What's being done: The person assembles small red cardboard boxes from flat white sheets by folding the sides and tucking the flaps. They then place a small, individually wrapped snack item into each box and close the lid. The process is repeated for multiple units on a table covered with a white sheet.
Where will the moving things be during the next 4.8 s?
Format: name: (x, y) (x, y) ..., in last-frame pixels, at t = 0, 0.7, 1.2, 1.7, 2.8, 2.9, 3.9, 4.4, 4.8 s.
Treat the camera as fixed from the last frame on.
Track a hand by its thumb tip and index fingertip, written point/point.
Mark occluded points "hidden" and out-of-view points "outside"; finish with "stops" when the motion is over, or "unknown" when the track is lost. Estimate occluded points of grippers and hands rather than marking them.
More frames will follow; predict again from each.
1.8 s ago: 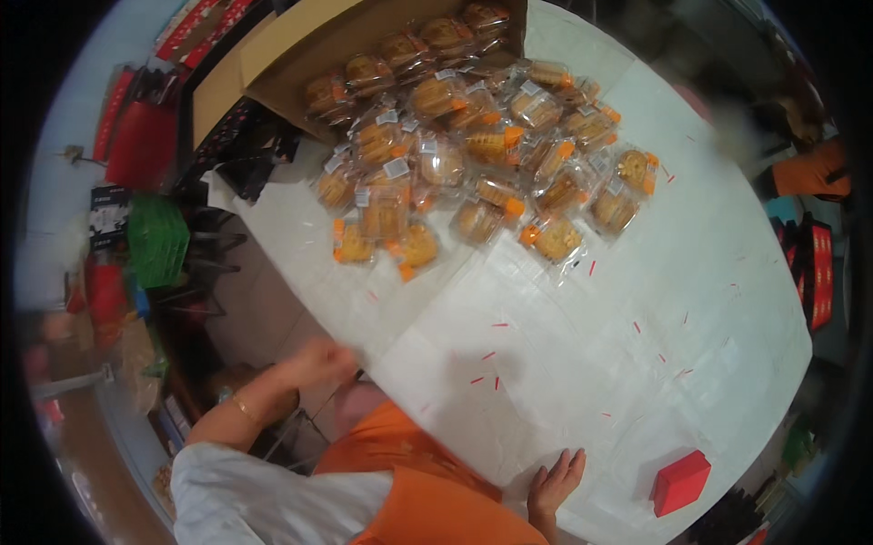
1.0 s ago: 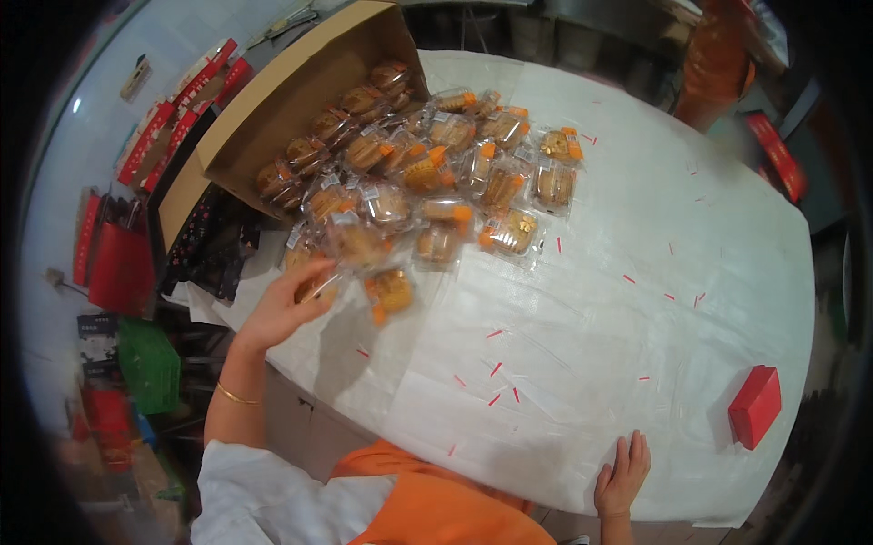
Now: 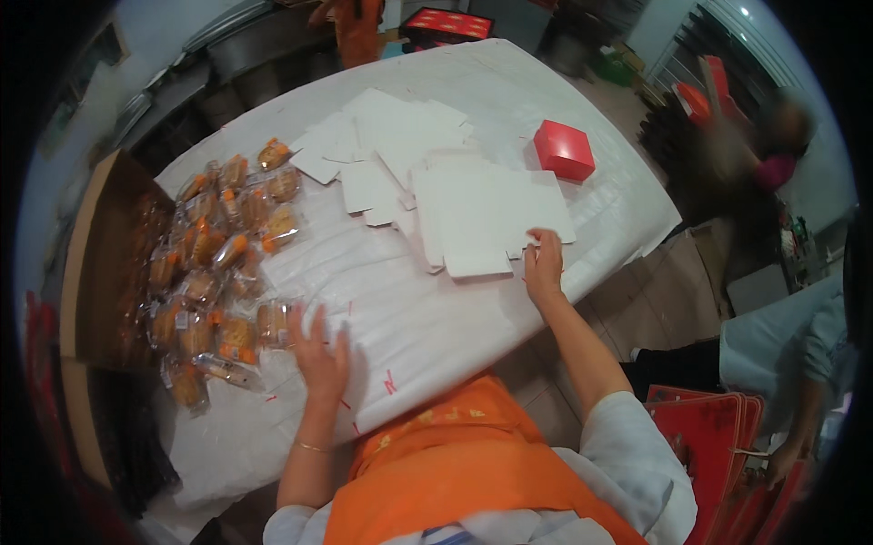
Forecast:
large flat white box blank: (480, 215) (466, 224) (396, 320) (453, 294) (357, 320) (335, 313) (290, 342) (300, 338) (298, 354)
stack of red and white printed box blanks: hidden hidden (462, 203) (435, 177) (476, 228) (470, 228) (436, 275) (435, 264) (404, 276)
left hand: (344, 334)/(329, 309) (408, 253)/(402, 245) (312, 318)/(317, 313) (395, 265)/(399, 257) (269, 306)/(272, 301) (252, 305)/(255, 300) (207, 345)/(209, 335) (212, 341)/(216, 334) (206, 347)/(207, 341)
right hand: (532, 245)/(533, 231) (542, 225)/(552, 217) (522, 211)/(537, 188) (497, 203)/(521, 178) (522, 213)/(541, 205) (522, 217)/(539, 212) (496, 257)/(513, 241) (502, 249)/(517, 232) (535, 303)/(542, 288)

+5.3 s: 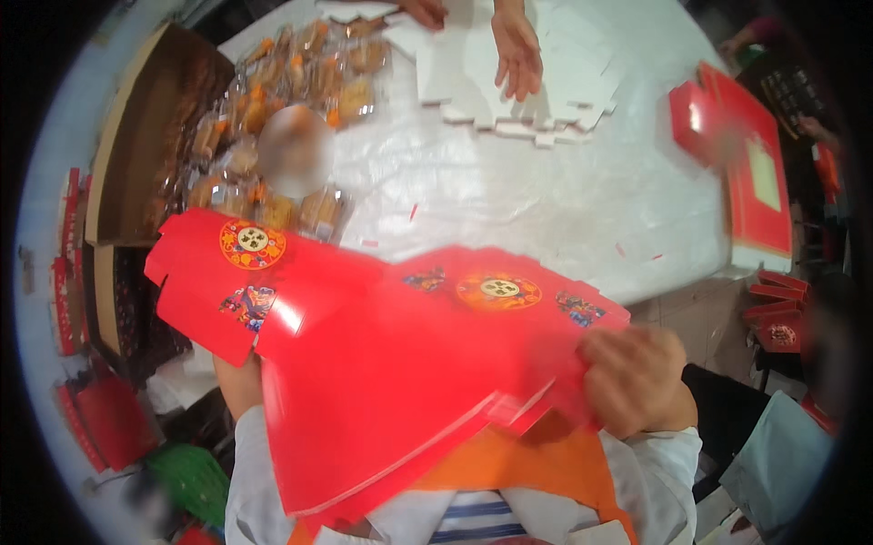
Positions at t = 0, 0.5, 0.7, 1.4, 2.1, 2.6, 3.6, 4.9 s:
large flat white box blank: (259, 283) (424, 166) (427, 191) (430, 217) (441, 215) (450, 201) (449, 182) (474, 207)
stack of red and white printed box blanks: (436, 368) outside outside (504, 15) (281, 9) stops
pile of small white box blanks: (525, 82) (525, 82) (525, 82) (525, 82) (525, 82) (537, 50) (497, 34) (439, 89)
left hand: (240, 241)/(243, 233) (306, 156)/(311, 153) (332, 166)/(340, 166) (364, 164)/(361, 166) (379, 162)/(375, 164) (389, 147)/(391, 144) (367, 143)/(375, 137) (406, 207)/(417, 198)
right hand: (585, 356)/(593, 346) outside outside outside (584, 10)/(581, 8) (613, 68)/(619, 60) (538, 37)/(548, 22) (503, 103)/(503, 73)

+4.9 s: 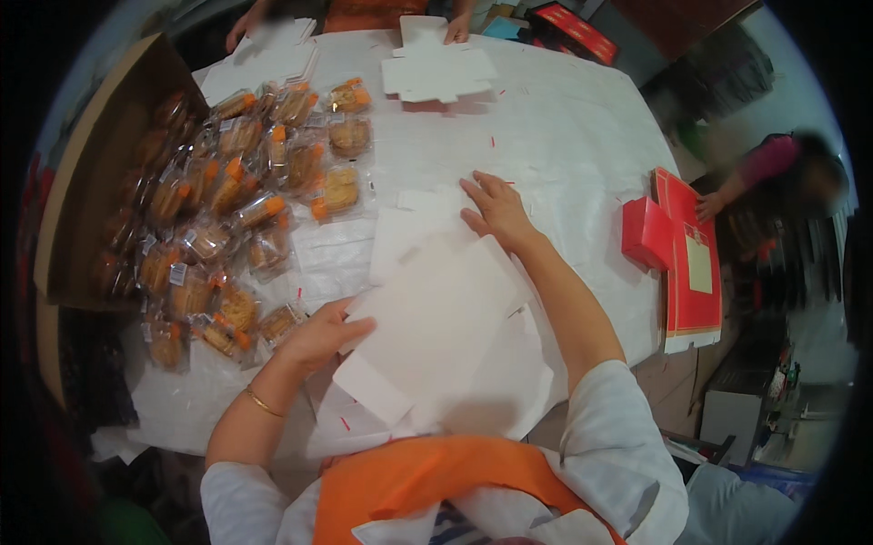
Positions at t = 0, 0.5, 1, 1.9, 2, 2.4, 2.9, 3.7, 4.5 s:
large flat white box blank: (443, 334) (436, 315) (438, 353) (502, 131) (365, 138) stops
pile of small white box blanks: (430, 225) (463, 377) stops
small red and white folding box: hidden hidden hidden (469, 358) (469, 358) (478, 363) (438, 384) (426, 394) (430, 397)
left hand: (373, 323)/(380, 309) (347, 298)/(353, 283) (334, 324)/(335, 297) (370, 359)/(374, 339) (392, 361)/(392, 341) (414, 351)/(407, 335) (380, 370)/(374, 348) (392, 387)/(379, 371) (426, 419)/(419, 410)
right hand: (467, 213)/(472, 181) (543, 241)/(531, 234) (573, 348)/(561, 312) (537, 137)/(527, 130) (536, 171)/(531, 164) (532, 346)/(543, 332) (504, 371)/(498, 342) (450, 386)/(459, 381) (449, 408)/(459, 404)

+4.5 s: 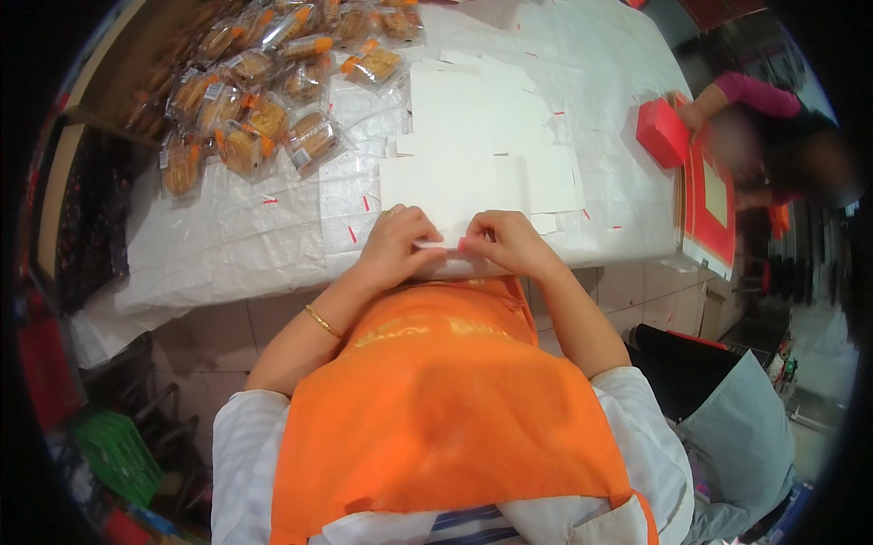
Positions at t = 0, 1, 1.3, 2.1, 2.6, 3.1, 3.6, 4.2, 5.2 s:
small red and white folding box: (450, 198) (460, 190) (461, 191) (466, 151) (456, 174) (457, 209) (458, 202) (426, 228) (409, 237)
left hand: (439, 254)/(433, 242) (421, 203)/(421, 188) (421, 202)/(421, 186) (390, 129)/(393, 126) (394, 125)/(403, 94) (405, 210)/(450, 169) (428, 206)/(437, 163) (425, 258)/(422, 221) (400, 250)/(396, 231)
right hand: (465, 245)/(475, 245) (478, 250)/(483, 251) (480, 249)/(482, 249) (521, 212)/(514, 202) (542, 217)/(538, 209) (489, 169)/(490, 176) (478, 174)/(473, 169) (477, 241)/(473, 216) (421, 169)/(447, 194)

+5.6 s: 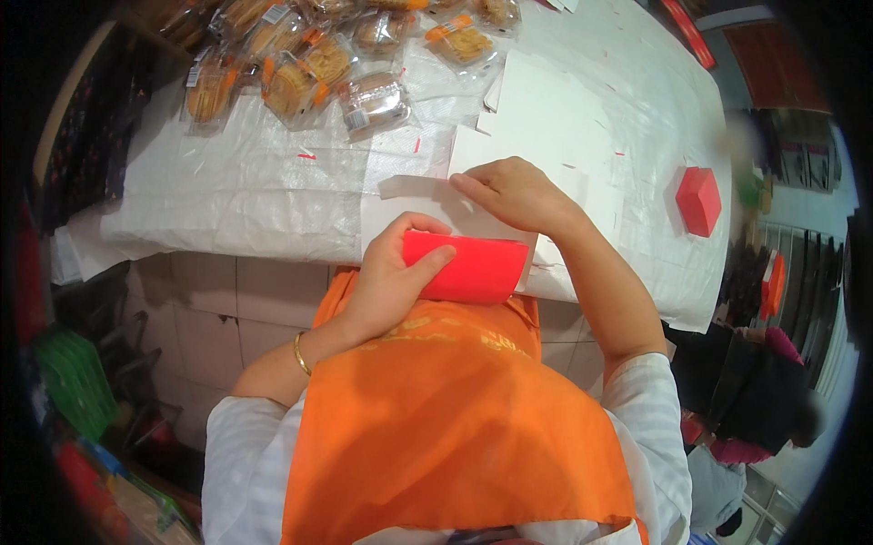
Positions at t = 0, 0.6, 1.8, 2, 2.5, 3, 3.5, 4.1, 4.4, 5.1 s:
small red and white folding box: (460, 252) (449, 255) (442, 260) stops
left hand: (445, 249)/(442, 235) (434, 247)/(429, 230) (432, 260)/(432, 241) (428, 259)/(431, 241) (424, 257)/(431, 248) (424, 258)/(435, 246) (421, 250)/(436, 241) stops
right hand: (452, 182)/(469, 193) (469, 213)/(452, 209) (482, 240)/(463, 232) (480, 244)/(460, 233) (476, 249)/(471, 241) (476, 251)/(471, 244) (477, 257)/(471, 249) (476, 248)/(462, 241) (473, 248)/(455, 241) (471, 252)/(455, 247)

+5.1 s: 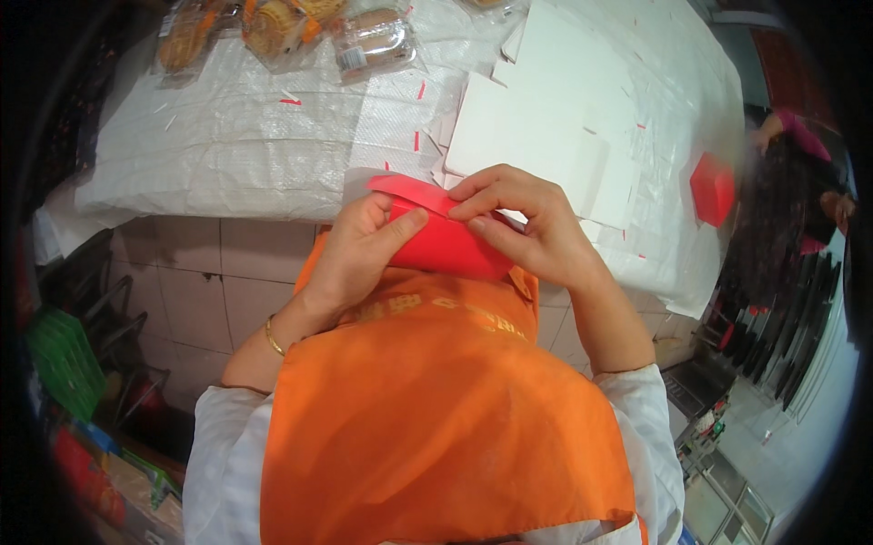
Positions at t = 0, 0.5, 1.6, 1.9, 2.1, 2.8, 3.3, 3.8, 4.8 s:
small red and white folding box: (442, 230) (444, 233) (531, 172) (530, 206) (525, 220) (511, 215) (492, 230) (491, 229) (503, 207)
left hand: (419, 210)/(441, 200) (427, 213)/(445, 204) (513, 138)/(494, 54) (513, 173)/(498, 90) (507, 191)/(492, 119) (477, 106)/(471, 134) (469, 131)/(453, 141) (489, 174)/(473, 130) (481, 201)/(465, 100)
right hand: (478, 218)/(461, 211) (481, 233)/(459, 222) (602, 152)/(605, 101) (607, 177)/(611, 137) (615, 196)/(616, 155) (599, 149)/(574, 157) (568, 166)/(563, 158) (561, 177)/(545, 172) (558, 193)/(592, 152)

